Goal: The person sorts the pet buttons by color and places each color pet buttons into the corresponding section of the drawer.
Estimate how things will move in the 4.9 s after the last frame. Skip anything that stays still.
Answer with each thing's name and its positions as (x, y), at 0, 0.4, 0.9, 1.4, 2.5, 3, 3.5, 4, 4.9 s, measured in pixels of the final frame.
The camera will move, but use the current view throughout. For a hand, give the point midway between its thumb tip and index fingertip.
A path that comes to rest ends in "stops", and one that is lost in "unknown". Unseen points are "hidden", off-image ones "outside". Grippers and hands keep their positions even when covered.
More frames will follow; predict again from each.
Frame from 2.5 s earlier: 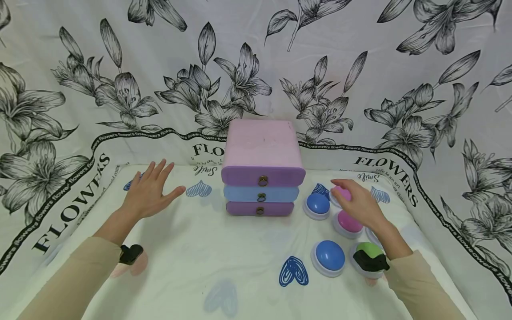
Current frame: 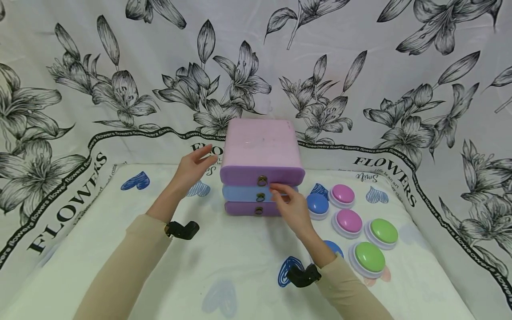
purple top drawer: (262, 176) (262, 176) (262, 176) (262, 175) (263, 178) (262, 181) (263, 185) (261, 190) (261, 195)
left hand: (208, 150) (215, 150) (219, 150) stops
right hand: (266, 189) (261, 189) (254, 187) (249, 184) (251, 189) (251, 196) (250, 203) (250, 214) (251, 228)

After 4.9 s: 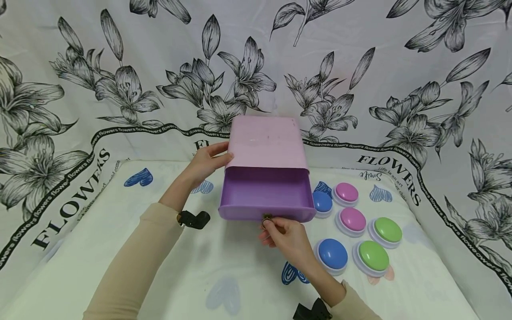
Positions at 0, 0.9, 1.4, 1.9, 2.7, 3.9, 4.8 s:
purple top drawer: (266, 194) (266, 200) (266, 203) stops
right hand: (257, 227) (255, 242) (255, 248) (255, 252) (257, 255) (283, 264) (324, 246)

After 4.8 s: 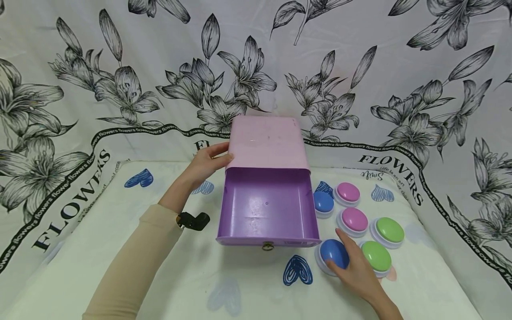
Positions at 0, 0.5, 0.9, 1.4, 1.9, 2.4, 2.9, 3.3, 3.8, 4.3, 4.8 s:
blue pet button: (333, 255) (333, 255) (333, 255) (335, 250) (339, 237) (347, 219) (349, 203) (345, 192) (323, 181) (293, 184) (268, 189)
right hand: (326, 247) (328, 253) (328, 254) (331, 248) (335, 234) (344, 217) (345, 202) (340, 190) (318, 180) (286, 183) (263, 187)

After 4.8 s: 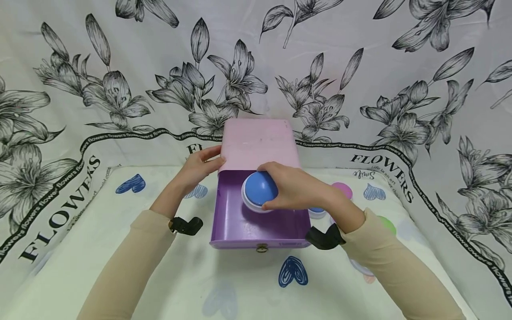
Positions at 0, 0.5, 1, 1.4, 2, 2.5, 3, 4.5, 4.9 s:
blue pet button: (260, 191) (244, 199) (238, 201) (240, 201) stops
right hand: (255, 189) (237, 198) (231, 200) (232, 200) (230, 197) (230, 196) (245, 172) (314, 175) (311, 190)

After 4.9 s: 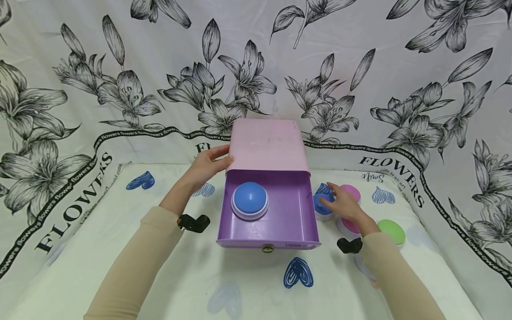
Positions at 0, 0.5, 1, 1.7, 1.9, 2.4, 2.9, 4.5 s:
blue pet button: (322, 205) (323, 204) (323, 204) (327, 202) (330, 201) (336, 194) (341, 185) (300, 195)
right hand: (319, 191) (317, 201) (318, 203) (324, 200) (327, 199) (334, 192) (338, 183) (297, 194)

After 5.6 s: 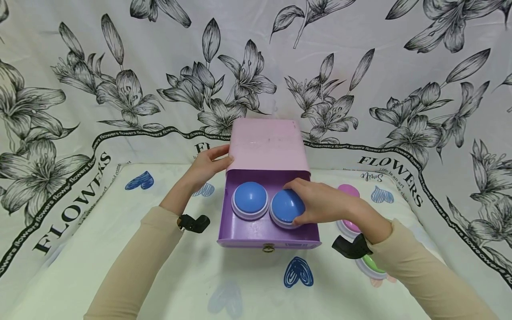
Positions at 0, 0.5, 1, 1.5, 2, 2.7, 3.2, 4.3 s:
blue pet button: (286, 208) (286, 208) (286, 208) (286, 210) (285, 216) stops
right hand: (282, 207) (282, 207) (283, 206) (280, 208) (279, 209) (274, 198) (278, 215) (254, 275)

